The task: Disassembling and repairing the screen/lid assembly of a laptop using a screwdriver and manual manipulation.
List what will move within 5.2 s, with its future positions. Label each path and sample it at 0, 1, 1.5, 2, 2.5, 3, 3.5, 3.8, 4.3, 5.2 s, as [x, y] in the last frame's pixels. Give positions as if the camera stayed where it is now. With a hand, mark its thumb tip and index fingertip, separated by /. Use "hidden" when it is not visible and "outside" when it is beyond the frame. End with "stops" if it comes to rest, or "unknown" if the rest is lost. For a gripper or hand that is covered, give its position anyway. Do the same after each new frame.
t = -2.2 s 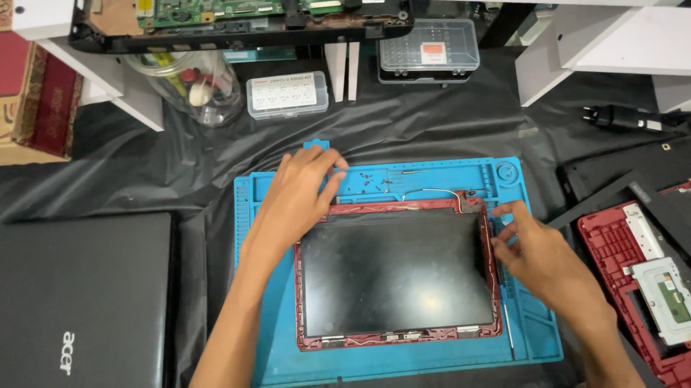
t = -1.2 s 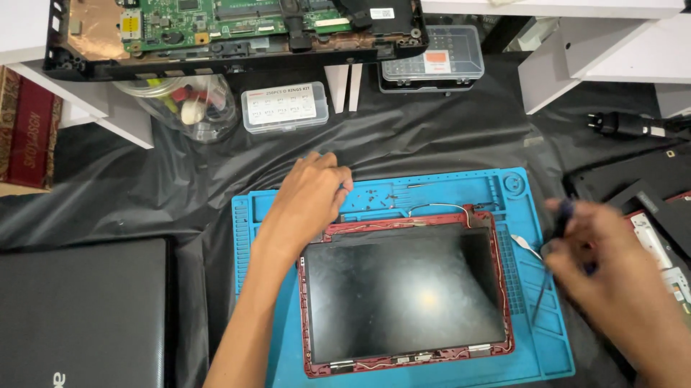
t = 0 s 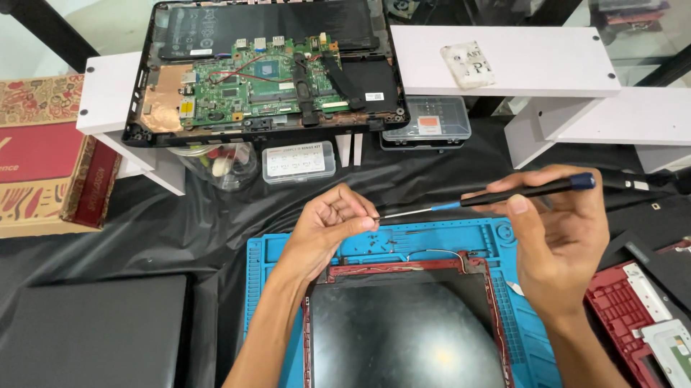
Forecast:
black and blue precision screwdriver: [491, 198] [353, 237] [326, 238] [331, 232] [336, 242] [333, 245] [334, 242] [316, 258] [312, 266] [295, 264]
left hand: [372, 225]/[359, 217] [287, 267]/[295, 261] [292, 279]/[299, 272] [287, 274]/[286, 266] [290, 277]/[290, 271] [290, 280]/[293, 276] [290, 280]/[294, 276] [273, 266]/[281, 256] [284, 270]/[294, 261] [284, 278]/[299, 259]
right hand: [512, 198]/[531, 185] [370, 237]/[406, 205] [345, 237]/[376, 204] [350, 231]/[385, 197] [351, 245]/[388, 217] [348, 246]/[384, 217] [350, 236]/[388, 212] [329, 262]/[338, 239] [316, 278]/[319, 248] [304, 272]/[308, 256]

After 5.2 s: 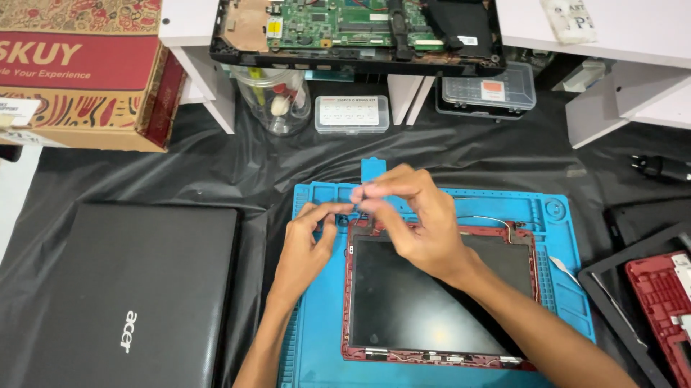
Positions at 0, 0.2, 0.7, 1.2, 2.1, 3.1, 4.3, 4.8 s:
black and blue precision screwdriver: [360, 202] [358, 197] [375, 199] [494, 170] [491, 191] stops
metal pry tool: [567, 273] [567, 273] [567, 273] [567, 273] [567, 273] [553, 268] [570, 241] [570, 241]
thin white antenna cable: [486, 218] [486, 218] [486, 218] [486, 218] [486, 218] [486, 218] [486, 218] [512, 236]
left hand: [333, 220]/[349, 204] [335, 221]/[348, 205] [335, 218]/[349, 204] [344, 219]/[356, 203] [352, 217]/[358, 203] [366, 221]/[367, 202] [369, 222]/[371, 198] [497, 239]/[505, 227]
right hand: [366, 211]/[379, 193] [357, 216]/[369, 191] [370, 213]/[388, 192] [529, 169]/[543, 136] [555, 199]/[550, 178] [566, 271]/[569, 273] [537, 264]/[539, 245] [531, 270]/[533, 260]

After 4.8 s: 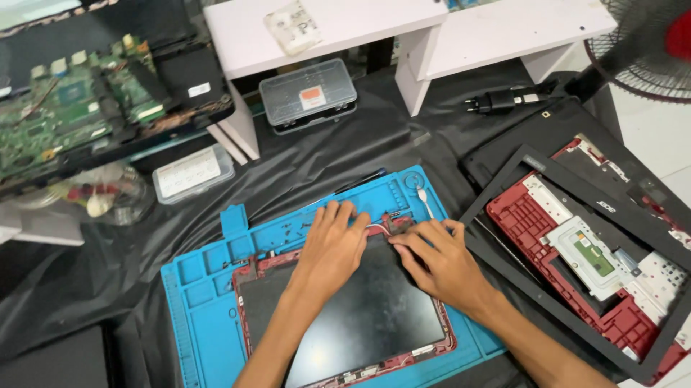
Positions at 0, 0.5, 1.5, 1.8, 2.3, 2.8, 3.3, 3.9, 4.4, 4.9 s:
thin white antenna cable: [374, 225] [376, 224] [375, 215] [376, 215] [374, 215] [371, 215] [370, 217] [366, 221] [346, 219] [346, 219]
left hand: [362, 235]/[363, 221] [367, 221]/[362, 216] [377, 217]/[367, 208] [380, 216]/[371, 205] [379, 213]/[366, 210] [372, 218]/[370, 214] [377, 219]/[370, 215] [357, 226]/[364, 220] [275, 243]/[278, 231] [221, 274]/[215, 255]
right hand: [398, 251]/[395, 243] [398, 249]/[393, 236] [394, 252]/[389, 232] [390, 252]/[384, 231] [389, 255]/[382, 233] [391, 255]/[385, 231] [390, 254]/[383, 234] [391, 253]/[382, 231] [391, 256]/[382, 231] [401, 232]/[398, 212]

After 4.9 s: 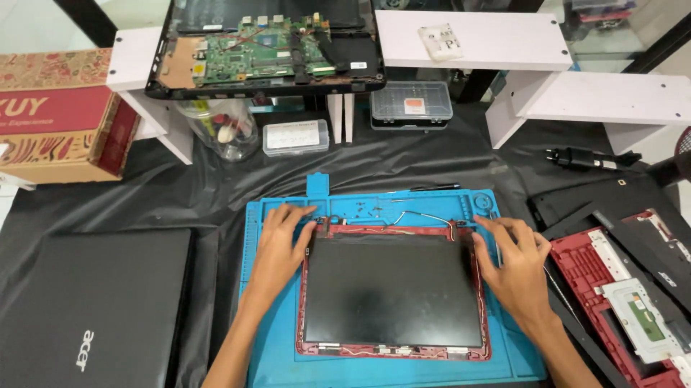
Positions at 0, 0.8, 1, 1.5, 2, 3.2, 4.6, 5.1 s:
small blue cap: hidden hidden hidden hidden hidden hidden [311, 237] [349, 182]
thin white antenna cable: [424, 214] [406, 216] [402, 216] [398, 217] [394, 221] [414, 219] stops
left hand: [313, 224]/[312, 208] [306, 234]/[308, 227] [304, 235]/[305, 228] [304, 234]/[306, 225] [303, 235]/[304, 226] [311, 238]/[306, 233] [310, 246]/[299, 231] [304, 228]/[307, 220]
right hand: [475, 240]/[478, 221] [408, 226]/[405, 212] [406, 226]/[405, 213] [400, 225]/[399, 213] [396, 227]/[395, 216] [329, 234]/[324, 217] [318, 241]/[317, 233] [335, 198]/[340, 186]

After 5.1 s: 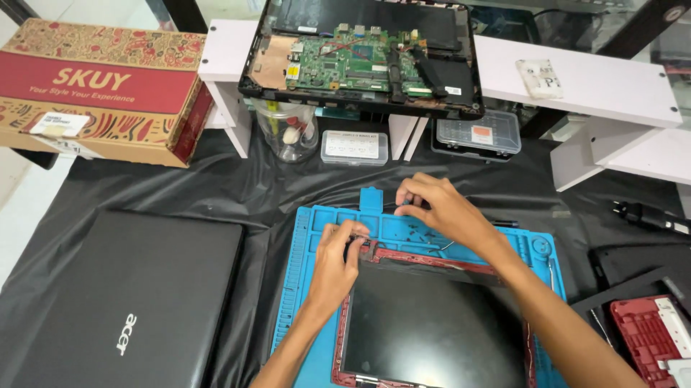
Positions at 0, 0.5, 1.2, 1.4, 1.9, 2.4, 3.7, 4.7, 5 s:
black Acer screen bezel: [646, 343] [646, 343] [646, 343] [646, 343] [646, 343] [646, 343] [646, 343] [677, 329] [515, 320]
small blue cap: [408, 198] [394, 194] stops
left hand: [360, 240]/[364, 232] [354, 243]/[360, 232] [349, 242]/[355, 234] [351, 245]/[358, 235] [361, 250]/[367, 235] [364, 248]/[369, 234] [372, 260]/[380, 248] [452, 291]/[459, 271] [396, 268]/[408, 263]
right hand: [397, 214]/[403, 202] [390, 204]/[390, 191] [395, 209]/[396, 182] [414, 227]/[414, 202] [439, 243]/[437, 237] [484, 194]/[460, 200] [544, 324]/[549, 306] [550, 382]/[533, 334] outside/[434, 366]

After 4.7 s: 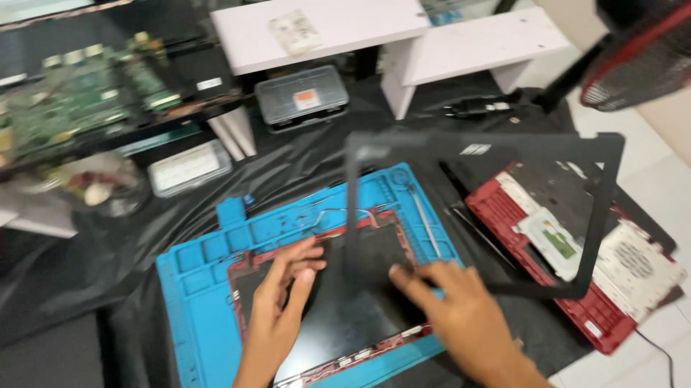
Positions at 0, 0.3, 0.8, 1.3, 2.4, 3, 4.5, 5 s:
black Acer screen bezel: [480, 213] [356, 280] [311, 323] [322, 322] [323, 298] [324, 273] [317, 296] [301, 307]
thin white antenna cable: [338, 209] [338, 209] [338, 209] [338, 209] [348, 211] [355, 211] [339, 215] [339, 215]
left hand: [311, 275]/[313, 251] [238, 289]/[255, 273] [203, 330]/[223, 327] [244, 316]/[225, 290] [342, 220]/[338, 208] [358, 217]/[353, 211] [198, 256]/[195, 243] [244, 295]/[218, 274]
right hand: [427, 302]/[397, 271] [361, 375]/[340, 343] [419, 275]/[431, 228] [404, 273]/[412, 229] [375, 213]/[372, 204] [378, 240]/[370, 219] [381, 248]/[373, 219] [379, 247]/[367, 218]

